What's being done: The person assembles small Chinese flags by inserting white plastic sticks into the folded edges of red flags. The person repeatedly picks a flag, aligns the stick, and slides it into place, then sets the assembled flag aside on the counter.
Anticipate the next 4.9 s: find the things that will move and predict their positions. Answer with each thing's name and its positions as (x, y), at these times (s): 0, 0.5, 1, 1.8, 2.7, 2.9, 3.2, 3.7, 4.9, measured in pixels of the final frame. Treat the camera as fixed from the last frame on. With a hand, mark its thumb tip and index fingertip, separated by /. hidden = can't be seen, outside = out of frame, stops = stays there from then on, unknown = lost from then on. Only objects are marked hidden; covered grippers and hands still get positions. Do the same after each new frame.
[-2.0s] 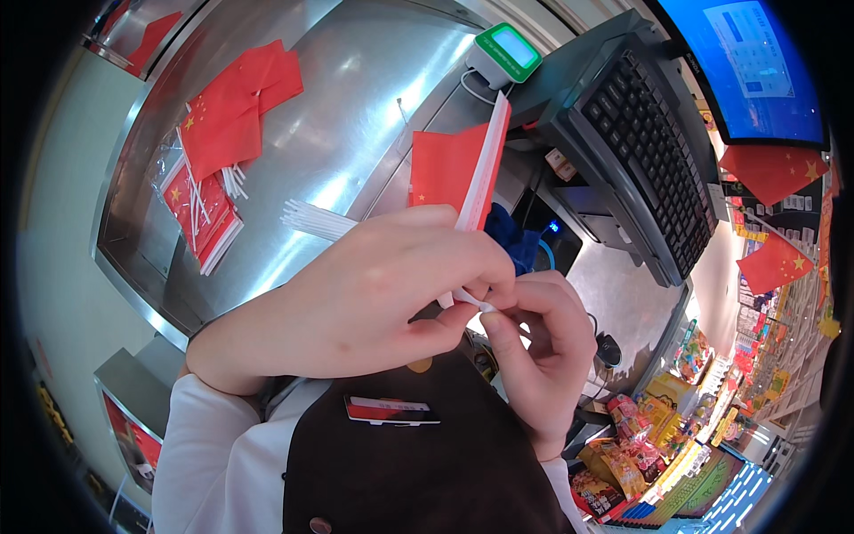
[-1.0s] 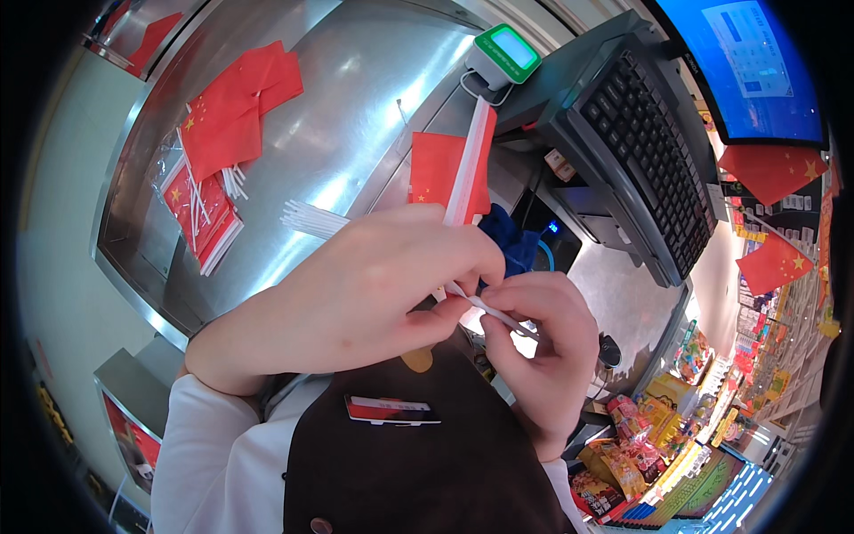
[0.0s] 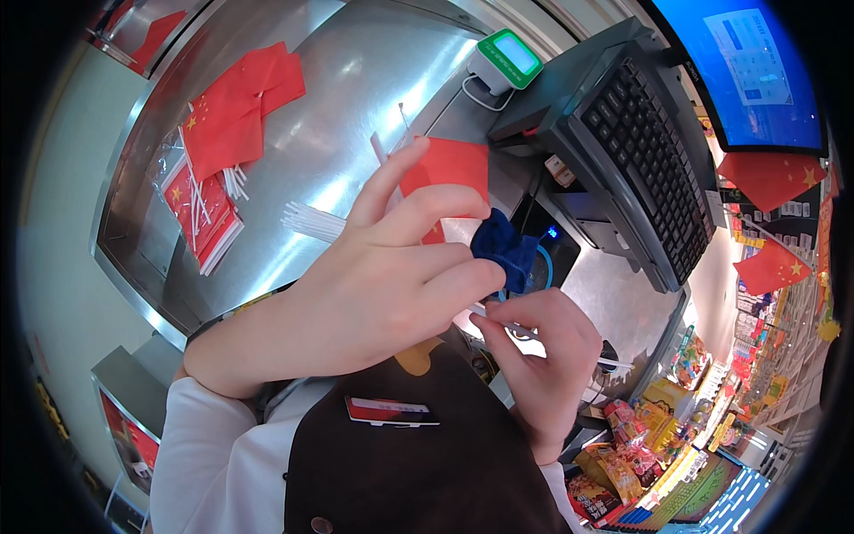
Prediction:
small red Chinese flag: (416, 214) (348, 173) (306, 169) (312, 202) (366, 247) (388, 210) (341, 88) (182, 122) (182, 122)
white plastic flag stick: (523, 332) (492, 298) (451, 229) (392, 229) (322, 259) (343, 249) (263, 204) (200, 166) (200, 166)
small red Chinese flag: (451, 168) (451, 168) (451, 168) (451, 168) (451, 168) (451, 168) (451, 168) (451, 168) (441, 192)
left hand: (443, 300)/(480, 283) (409, 250)/(438, 233) (385, 236)/(394, 218) (412, 230)/(414, 212) (458, 261)/(446, 241) (456, 247)/(447, 229) (269, 72)/(260, 68) (225, 204)/(217, 197) (356, 214)/(351, 185)
right hand: (478, 321)/(497, 313) (521, 329)/(541, 291) (524, 323)/(548, 260) (580, 250)/(584, 210) (443, 251)/(489, 187) (444, 252)/(479, 195) (502, 260)/(522, 231) (514, 282)/(516, 267) (454, 212)/(456, 206)

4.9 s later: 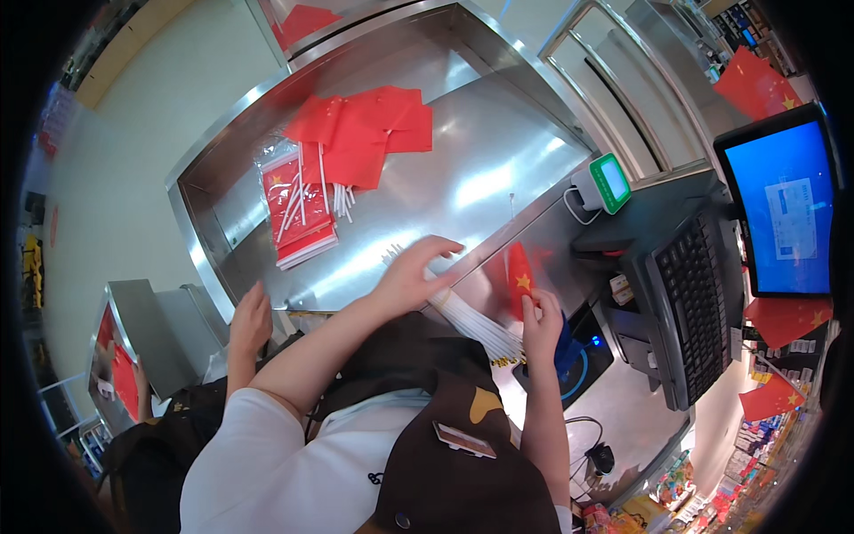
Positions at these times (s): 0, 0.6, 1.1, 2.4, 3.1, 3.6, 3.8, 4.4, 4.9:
small red Chinese flag: (520, 280) (524, 280) (474, 255) (476, 265) (467, 239) (483, 233) (485, 240) (486, 241) (491, 253)
left hand: (451, 276)/(456, 251) (499, 306)/(502, 298) (515, 312)/(518, 305) (502, 332)/(513, 321) (468, 239)/(471, 232) (469, 273)/(469, 267) (462, 277)/(462, 272) (462, 285)/(465, 280) (478, 310)/(482, 305)
right hand: (525, 300)/(528, 296) (530, 326)/(554, 301) (525, 328)/(529, 321) (517, 332)/(519, 328) (493, 336)/(501, 320) (491, 335)/(492, 331) (493, 337)/(493, 330) (491, 349)/(499, 344) (501, 349)/(504, 344)

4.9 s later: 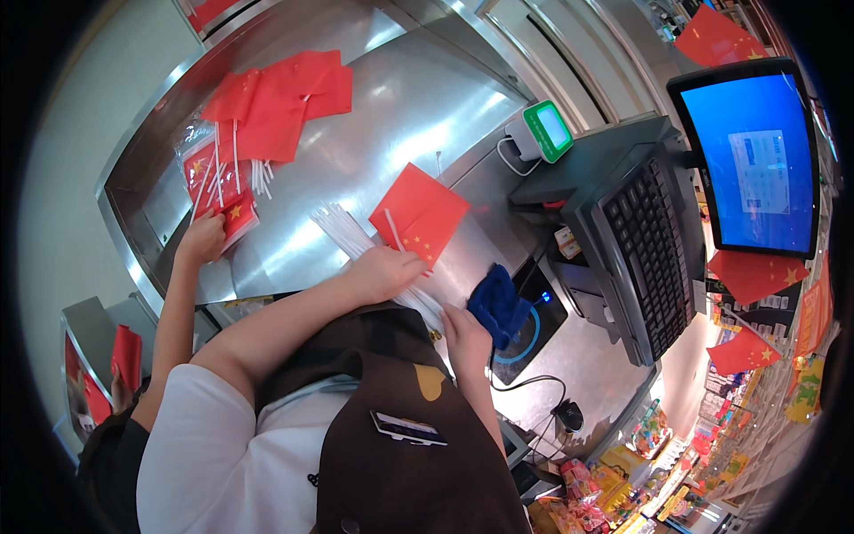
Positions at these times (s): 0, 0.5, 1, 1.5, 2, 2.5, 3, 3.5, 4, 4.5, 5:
small red Chinese flag: (419, 215) (427, 234) (428, 230) (428, 230) (434, 239) (490, 344) (477, 293) (469, 272) (458, 261) stops
white plastic flag stick: hidden hidden (451, 310) (476, 340) (478, 306) (544, 353) (520, 377) (517, 370) (538, 371) (523, 367) (520, 379)
left hand: (414, 277)/(418, 271) (418, 285)/(422, 277) (417, 273)/(423, 265) (416, 273)/(424, 265) (438, 270)/(438, 269) (488, 333)/(500, 320) (490, 372)/(509, 359) (490, 368)/(509, 356) (481, 356)/(499, 349) (483, 366)/(501, 356) (482, 385)/(504, 368)
right hand: (444, 316)/(447, 310) (438, 318)/(443, 314) (459, 318)/(461, 316) (417, 295)/(417, 286) (480, 318)/(475, 293) (521, 353)/(528, 337) (525, 374)/(527, 368) (522, 372)/(518, 366) (519, 372)/(532, 361) (527, 382)/(534, 374) (508, 386)/(523, 379)

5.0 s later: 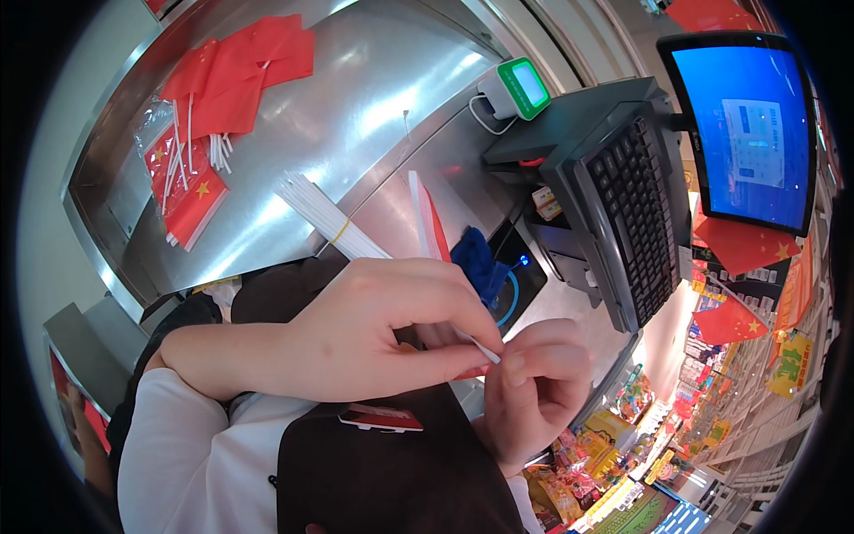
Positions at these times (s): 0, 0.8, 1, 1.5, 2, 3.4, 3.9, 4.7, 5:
small red Chinese flag: (430, 230) (426, 227) (424, 223) (413, 217) (413, 217) (423, 212) stops
left hand: (461, 366)/(485, 347) (461, 363)/(489, 346) (462, 367)/(492, 346) (460, 367)/(493, 339) (453, 373)/(478, 352) (452, 345)/(475, 341) (457, 346)/(476, 343) stops
right hand: (490, 365)/(508, 358) (481, 367)/(512, 360) (480, 366)/(507, 355) (475, 367)/(498, 350) (475, 365)/(495, 350) (465, 354)/(483, 341) (466, 357)/(483, 339) stops

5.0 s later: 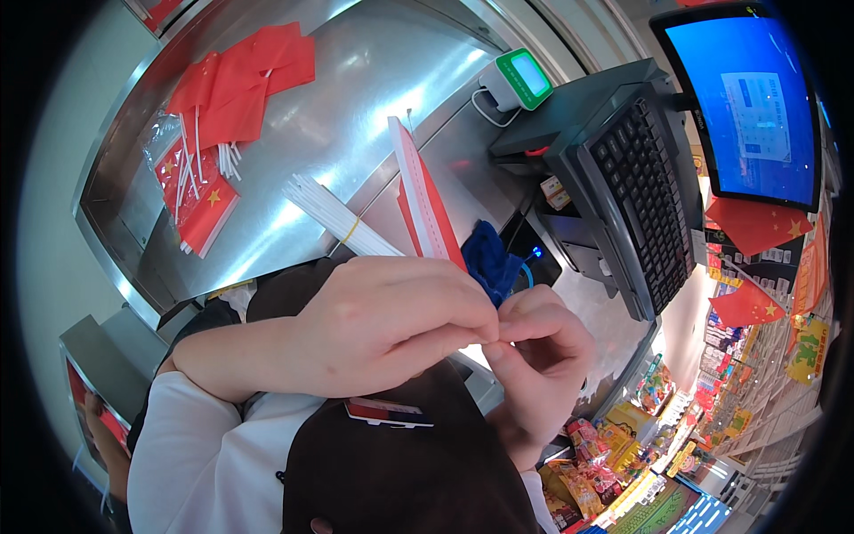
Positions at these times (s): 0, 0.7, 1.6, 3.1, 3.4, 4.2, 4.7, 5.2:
small red Chinese flag: (426, 207) (428, 203) (443, 214) (446, 202) (448, 202) (441, 258) (446, 226) (453, 250)
white plastic flag stick: hidden hidden (493, 338) (515, 345) (516, 352) (491, 371) (493, 364) (508, 373)
left hand: (467, 337)/(483, 331) (464, 334)/(481, 330) (461, 336)/(476, 324) (471, 342)/(482, 330) (467, 344)/(483, 331) (420, 351)/(446, 344) (416, 334)/(435, 321) (434, 353)/(459, 320)
right hand: (473, 351)/(493, 331) (474, 347)/(492, 326) (477, 348)/(491, 332) (480, 348)/(498, 325) (477, 350)/(498, 330) (457, 364)/(477, 353) (464, 364)/(487, 353) (469, 373)/(498, 352)

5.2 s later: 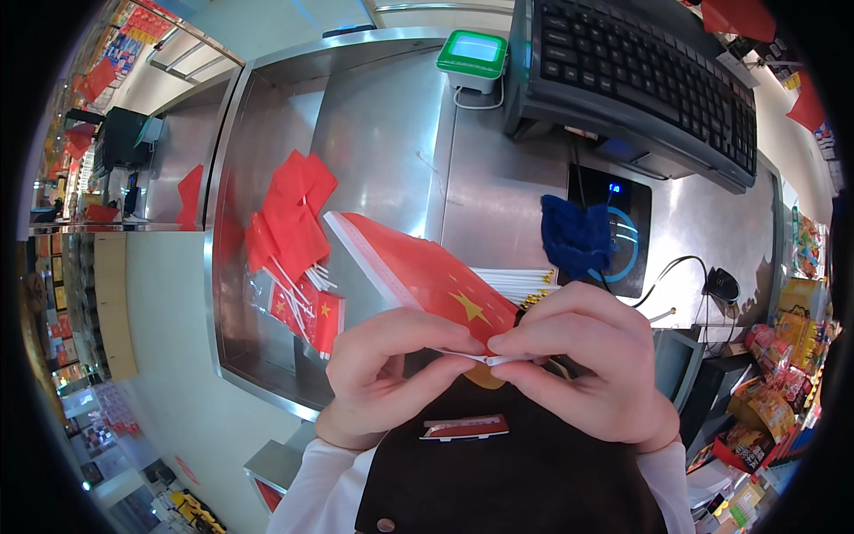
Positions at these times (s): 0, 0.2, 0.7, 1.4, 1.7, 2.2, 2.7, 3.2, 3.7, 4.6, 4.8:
small red Chinese flag: (424, 280) (414, 274) (413, 272) (423, 287) (418, 282) (421, 273) (437, 276) (476, 319) (450, 260) (434, 269) (431, 267)
white plastic flag stick: (534, 359) (530, 359) (530, 357) (533, 356) (535, 355) (540, 353) (640, 323) (626, 273) (557, 321) (549, 328) (544, 314)
left hand: (465, 364)/(458, 332) (467, 363)/(460, 331) (468, 361)/(461, 342) (470, 367)/(474, 355) (468, 365)/(474, 357) (469, 363)/(473, 351) (432, 310)/(437, 296) (447, 315)/(451, 300) (470, 329)/(467, 308) (482, 321)/(473, 300) (482, 317)/(476, 301)
right hand: (498, 372)/(503, 346) (499, 374)/(500, 345) (498, 371)/(498, 347) (502, 371)/(499, 355) (502, 369)/(498, 356) (499, 367)/(499, 353) (563, 237)/(580, 216) (566, 237)/(574, 235) (489, 326)/(498, 305) (493, 318)/(496, 300) (499, 309)/(505, 297)

